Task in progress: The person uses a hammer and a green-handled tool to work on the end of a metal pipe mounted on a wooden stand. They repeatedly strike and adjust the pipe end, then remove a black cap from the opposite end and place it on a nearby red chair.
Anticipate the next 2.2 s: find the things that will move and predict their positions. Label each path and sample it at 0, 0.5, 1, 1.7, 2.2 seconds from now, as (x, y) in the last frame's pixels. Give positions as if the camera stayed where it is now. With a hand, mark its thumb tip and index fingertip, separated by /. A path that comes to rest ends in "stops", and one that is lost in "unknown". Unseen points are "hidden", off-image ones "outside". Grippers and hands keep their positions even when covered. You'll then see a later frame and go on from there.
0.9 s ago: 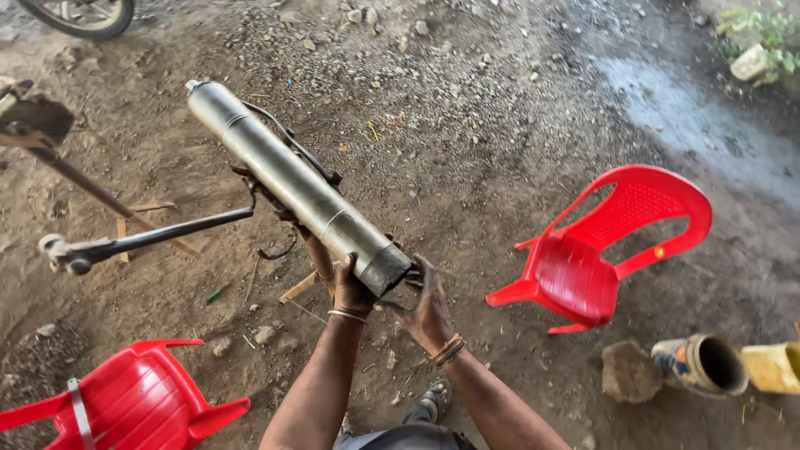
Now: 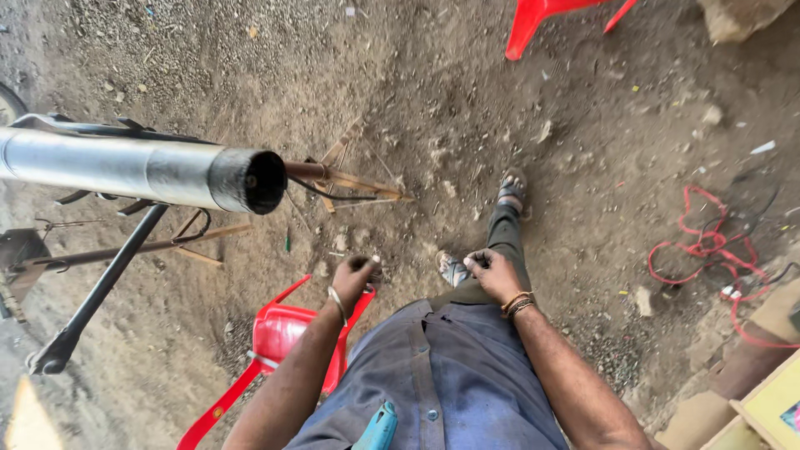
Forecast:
small black cap: (480, 261) (459, 249) (420, 225) (469, 242) (468, 240)
left hand: (380, 250)/(381, 255) (394, 281)/(381, 274) (261, 206)/(231, 127) (261, 171)/(238, 152) (252, 172)/(225, 152)
right hand: (456, 253)/(461, 253) (438, 245)/(442, 243) (398, 227)/(402, 224) (449, 239)/(451, 240) (446, 237)/(451, 238)

